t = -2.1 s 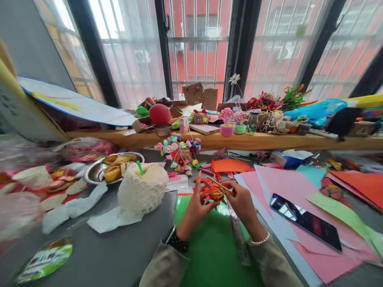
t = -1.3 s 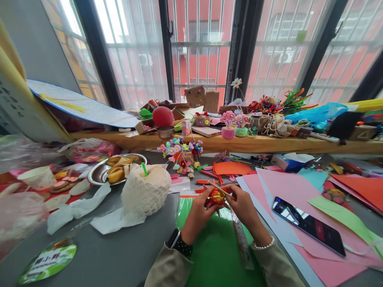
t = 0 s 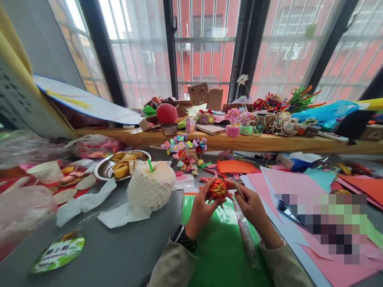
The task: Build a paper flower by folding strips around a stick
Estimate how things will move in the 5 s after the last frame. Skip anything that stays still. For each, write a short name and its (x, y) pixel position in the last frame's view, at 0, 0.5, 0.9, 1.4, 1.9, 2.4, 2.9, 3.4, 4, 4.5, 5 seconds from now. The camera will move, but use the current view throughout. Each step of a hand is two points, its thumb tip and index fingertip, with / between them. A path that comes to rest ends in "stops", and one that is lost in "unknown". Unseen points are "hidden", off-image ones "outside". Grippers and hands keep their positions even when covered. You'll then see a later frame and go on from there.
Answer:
red and yellow paper flower: (218, 189) (220, 193) (217, 190) (219, 189) (223, 183) (214, 182) (209, 185) (216, 188) (218, 187) (218, 190) (221, 194)
thin wooden stick: (241, 194) (243, 195) (239, 198) (251, 193) (255, 197) (227, 207) (232, 207) (233, 197) (233, 203) (235, 203) (238, 202)
left hand: (224, 201)/(215, 178) (226, 204)/(219, 182) (224, 200)/(217, 181) (225, 199)/(218, 180) (218, 191)/(206, 176) (214, 189)/(209, 175) (216, 190)/(207, 177) (220, 195)/(213, 179) (223, 197)/(216, 180) (223, 199)/(218, 183) (227, 202)/(223, 185)
right hand: (237, 197)/(225, 182) (238, 198)/(225, 190) (234, 199)/(222, 189) (240, 191)/(229, 185) (238, 188)/(235, 188) (224, 196)/(222, 195) (222, 208)/(218, 194) (229, 196)/(222, 187) (226, 201)/(222, 195) (225, 200)/(223, 197) (225, 198)/(226, 200)

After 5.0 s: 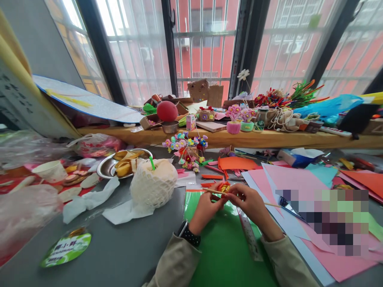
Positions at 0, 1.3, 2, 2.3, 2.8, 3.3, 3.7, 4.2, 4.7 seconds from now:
thin wooden stick: (239, 198) (245, 196) (244, 195) (244, 196) (245, 199) (244, 199) (247, 202) (248, 204) (250, 208)
left hand: (228, 198)/(224, 181) (218, 191)/(218, 185) (220, 195)/(222, 193) (219, 197)/(222, 195) (220, 197)/(223, 197) (220, 197)/(225, 197) (219, 196)/(225, 197) (222, 202)/(226, 199) (222, 202)/(227, 201)
right hand: (226, 194)/(227, 196) (227, 192)/(225, 192) (225, 193)/(223, 195) (224, 195)/(222, 197) (224, 196)/(223, 198) (225, 197)/(224, 199) (225, 195)/(227, 202) (226, 196)/(233, 197) (224, 199)/(237, 210)

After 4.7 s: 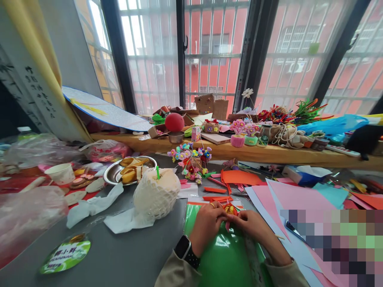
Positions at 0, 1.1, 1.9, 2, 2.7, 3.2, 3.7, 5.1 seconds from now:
thin wooden stick: (255, 226) (250, 214) (250, 215) (252, 216) (249, 217) (247, 217) (250, 223) (224, 219)
left hand: (226, 217)/(231, 217) (222, 213)/(225, 214) (223, 213)/(225, 213) (224, 213)/(226, 212) (224, 213)/(225, 213) (221, 213)/(224, 215) (225, 218)/(227, 219) (219, 203)/(221, 194)
right hand: (228, 214)/(241, 228) (229, 213)/(229, 211) (228, 212)/(227, 209) (228, 212)/(228, 209) (228, 213)/(229, 214) (228, 213)/(228, 217) (229, 216)/(236, 212) (227, 217)/(235, 218)

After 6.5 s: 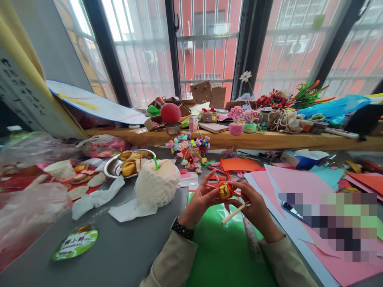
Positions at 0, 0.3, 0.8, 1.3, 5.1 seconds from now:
red and yellow paper flower: (224, 191) (226, 189) (225, 189) (226, 193) (214, 194)
thin wooden stick: (236, 211) (236, 210) (241, 206) (240, 207) (263, 215)
left hand: (219, 190)/(215, 171) (221, 193)/(223, 179) (226, 201)/(224, 179) (227, 202)/(225, 182) (215, 197)/(212, 188)
right hand: (229, 200)/(229, 184) (230, 198)/(229, 184) (231, 199)/(229, 184) (230, 198)/(229, 189) (185, 236)/(175, 241)

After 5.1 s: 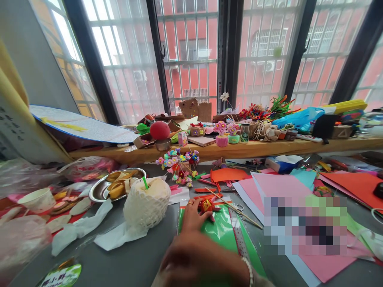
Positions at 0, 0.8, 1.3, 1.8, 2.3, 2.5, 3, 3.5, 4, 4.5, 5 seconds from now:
red and yellow paper flower: (206, 206) (208, 201) (214, 201) (216, 199) (214, 196) (210, 197) (211, 205) (211, 204) (212, 207) (214, 219) (215, 222)
left hand: (207, 209)/(203, 200) (211, 209)/(209, 194) (210, 203)/(205, 193) (210, 202)/(207, 194) (209, 201)/(209, 197) (205, 199)/(205, 195) (212, 206)/(214, 200) (209, 203)/(210, 199) (208, 203)/(209, 204) (212, 206)/(210, 207) (214, 210)/(212, 209)
right hand: (175, 254)/(166, 260) (212, 208)/(209, 193) (212, 209)/(210, 191) (216, 201)/(214, 192) (215, 199)/(218, 190) (215, 200)/(221, 186) (214, 204)/(212, 200) (213, 204)/(212, 201) (214, 204)/(213, 203) (213, 207)/(215, 209) (214, 208)/(216, 209)

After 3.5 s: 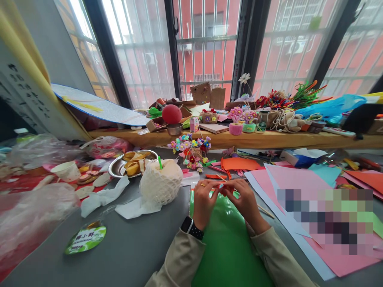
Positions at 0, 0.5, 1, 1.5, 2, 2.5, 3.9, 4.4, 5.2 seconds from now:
red and yellow paper flower: (221, 190) (222, 193) (224, 204) (225, 207) (226, 208) (225, 208) (226, 211) (226, 213) (226, 195)
left hand: (219, 189)/(221, 185) (219, 189)/(219, 189) (224, 191)/(221, 192) (225, 195)/(223, 194) (224, 197)/(223, 195) (224, 197)/(221, 194) (224, 200)/(221, 197) (224, 204)/(222, 201) (221, 187)/(224, 188)
right hand: (224, 190)/(223, 187) (225, 190)/(224, 189) (224, 192)/(226, 195) (225, 194)/(227, 195) (225, 195)/(227, 195) (224, 195)/(226, 195) (224, 200)/(225, 198) (226, 202)/(225, 199) (231, 186)/(230, 184)

